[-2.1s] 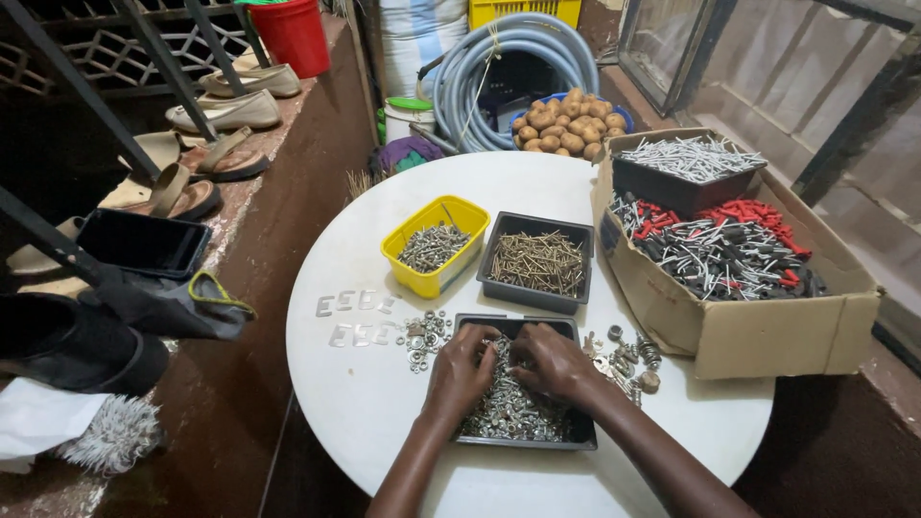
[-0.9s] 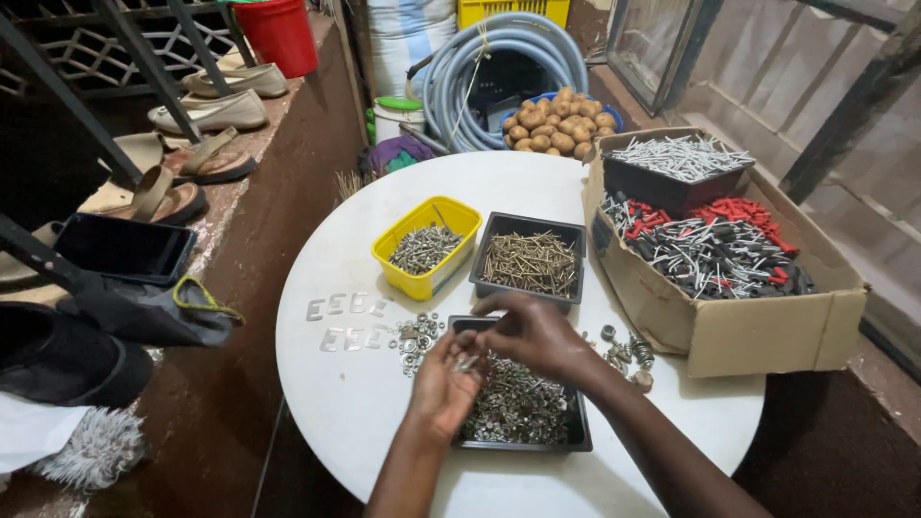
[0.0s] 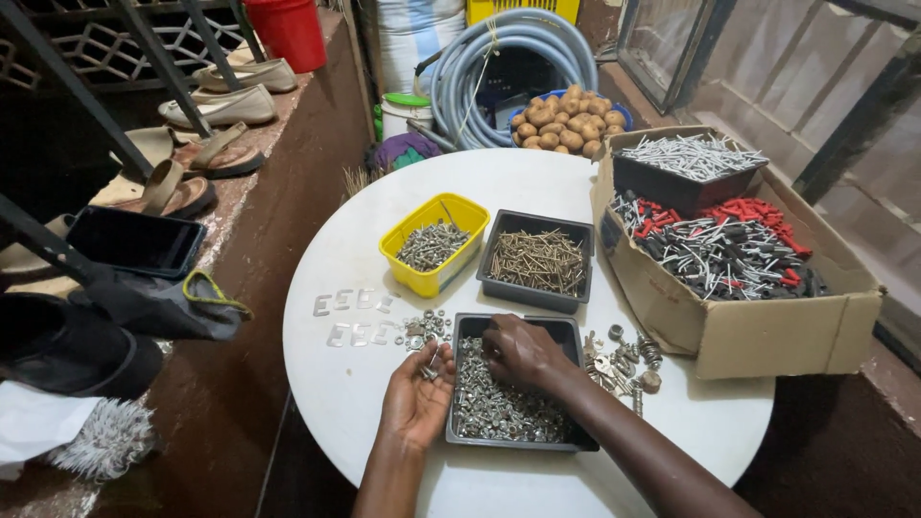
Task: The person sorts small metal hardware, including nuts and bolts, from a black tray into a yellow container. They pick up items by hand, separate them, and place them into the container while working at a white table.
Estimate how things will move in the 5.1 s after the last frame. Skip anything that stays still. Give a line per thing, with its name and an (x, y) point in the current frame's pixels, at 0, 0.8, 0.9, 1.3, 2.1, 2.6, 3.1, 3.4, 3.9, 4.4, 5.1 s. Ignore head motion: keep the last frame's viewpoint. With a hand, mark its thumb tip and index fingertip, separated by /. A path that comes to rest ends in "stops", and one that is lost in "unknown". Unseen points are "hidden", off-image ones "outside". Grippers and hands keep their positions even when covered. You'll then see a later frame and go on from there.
handful of small silver bolts: (430, 368) (442, 342) (443, 340) (444, 341) (465, 346) (457, 344) stops
left hand: (432, 351)/(436, 342) (415, 324)/(451, 306) (415, 325)/(451, 307) (417, 325)/(452, 309) (459, 328)/(479, 312) (442, 324)/(471, 308) (434, 323)/(467, 309) stops
right hand: (489, 363)/(492, 350) (495, 375)/(500, 369) (500, 378)/(505, 371) (509, 388)/(507, 376) (483, 348)/(479, 332) (502, 366)/(505, 356) (496, 376)/(498, 369) (490, 376)/(498, 368) (499, 387)/(497, 377) (517, 360)/(509, 350) (503, 359)/(509, 354)

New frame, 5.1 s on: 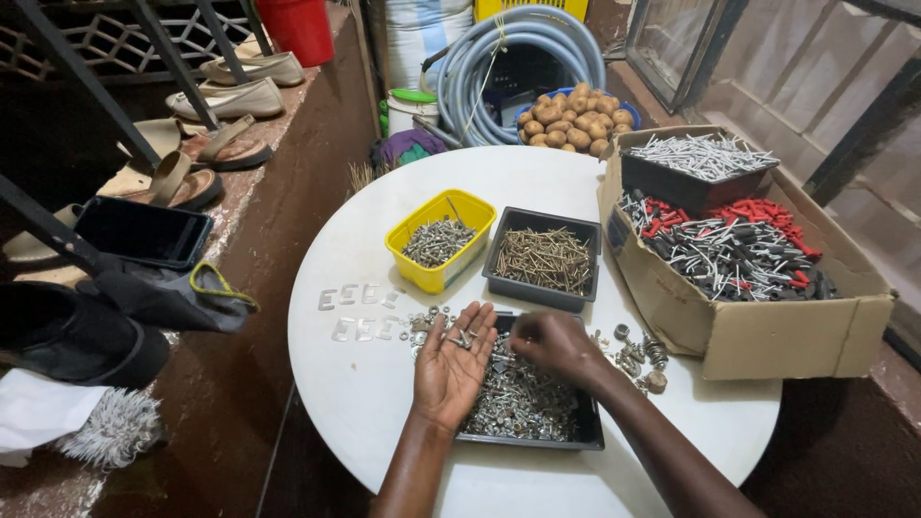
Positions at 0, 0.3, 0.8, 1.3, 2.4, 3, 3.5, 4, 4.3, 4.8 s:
left hand: (438, 316)/(474, 303) (469, 323)/(495, 313) (466, 317)/(487, 307) (413, 192)/(413, 200) (509, 366)/(516, 355) (507, 372)/(504, 376) (507, 377)/(504, 377) (511, 371)/(506, 375) (507, 357)/(502, 368) (509, 361)/(508, 368)
right hand: (506, 354)/(512, 349) (514, 332)/(519, 328) (532, 401)/(538, 398) (532, 383)/(529, 381) (524, 357)/(514, 365) (520, 358)/(513, 374) (524, 372)/(521, 381) (527, 371)/(523, 374) (514, 369)/(515, 365) (519, 357)/(510, 371)

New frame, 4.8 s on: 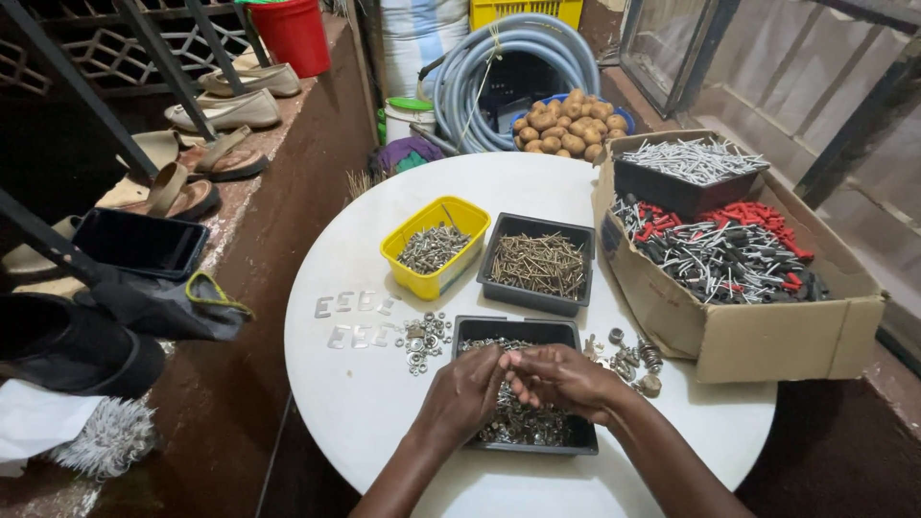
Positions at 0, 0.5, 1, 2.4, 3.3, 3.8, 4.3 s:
small bolt with nut: (505, 361) (505, 362) (506, 360) (508, 364) (505, 365) (505, 361) (513, 328)
left hand: (505, 364)/(504, 371) (503, 356)/(513, 366) (504, 359)/(504, 375) (506, 367)/(504, 372) (500, 367)/(498, 371) (501, 363)/(497, 372) (513, 321)/(503, 331)
right hand: (515, 360)/(507, 374) (509, 376)/(509, 371) (515, 359)/(510, 382) (517, 367)/(509, 378) (513, 362)/(504, 382) (518, 359)/(503, 369) (520, 322)/(511, 329)

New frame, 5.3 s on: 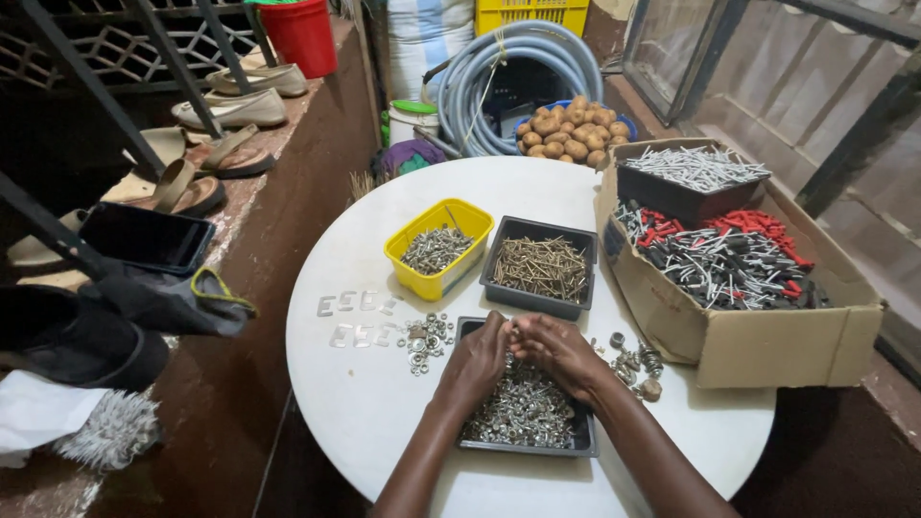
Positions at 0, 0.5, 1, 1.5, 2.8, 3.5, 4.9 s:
right hand: (521, 324)/(517, 323) (516, 328)/(512, 330) (517, 322)/(504, 342) (513, 336)/(513, 336) (515, 325)/(507, 343) (520, 318)/(506, 327) (517, 336)/(512, 318)

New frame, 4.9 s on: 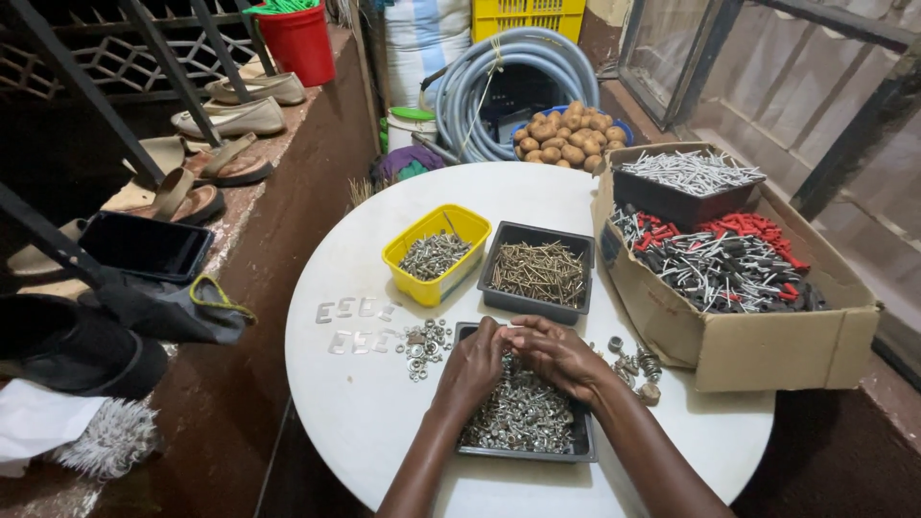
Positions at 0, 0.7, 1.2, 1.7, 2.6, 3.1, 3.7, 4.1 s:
left hand: (503, 333)/(501, 346) (504, 334)/(500, 348) (484, 322)/(487, 336) (489, 321)/(490, 336) (494, 322)/(493, 339) (433, 295)/(440, 304) (425, 245)/(423, 240) (441, 265)/(436, 258)
right hand: (516, 340)/(512, 323) (513, 340)/(511, 329) (506, 329)/(500, 327) (505, 328)/(498, 327) (509, 330)/(507, 327) (472, 317)/(477, 306) (483, 301)/(484, 292) (543, 336)/(540, 321)

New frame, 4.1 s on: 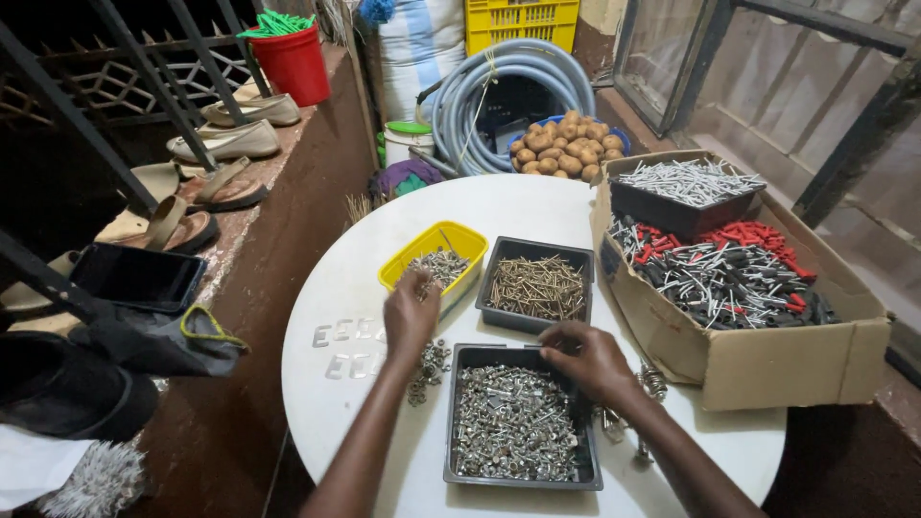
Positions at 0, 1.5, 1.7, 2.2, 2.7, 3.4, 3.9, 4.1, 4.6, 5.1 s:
left hand: (437, 288)/(432, 280) (463, 366)/(460, 347) (445, 359)/(451, 352) (445, 357)/(453, 353) (429, 338)/(455, 333) (398, 263)/(360, 268) (402, 258)/(396, 257) (402, 257)/(394, 246) (386, 255)/(380, 248) (439, 316)/(422, 301)
right hand: (544, 359)/(541, 342) (514, 378)/(512, 378) (498, 383)/(498, 377) (506, 400)/(513, 388) (520, 380)/(519, 377) (480, 230)/(488, 224) (468, 244)/(473, 245) (471, 235)/(475, 237) (464, 236)/(473, 232) (551, 312)/(553, 304)

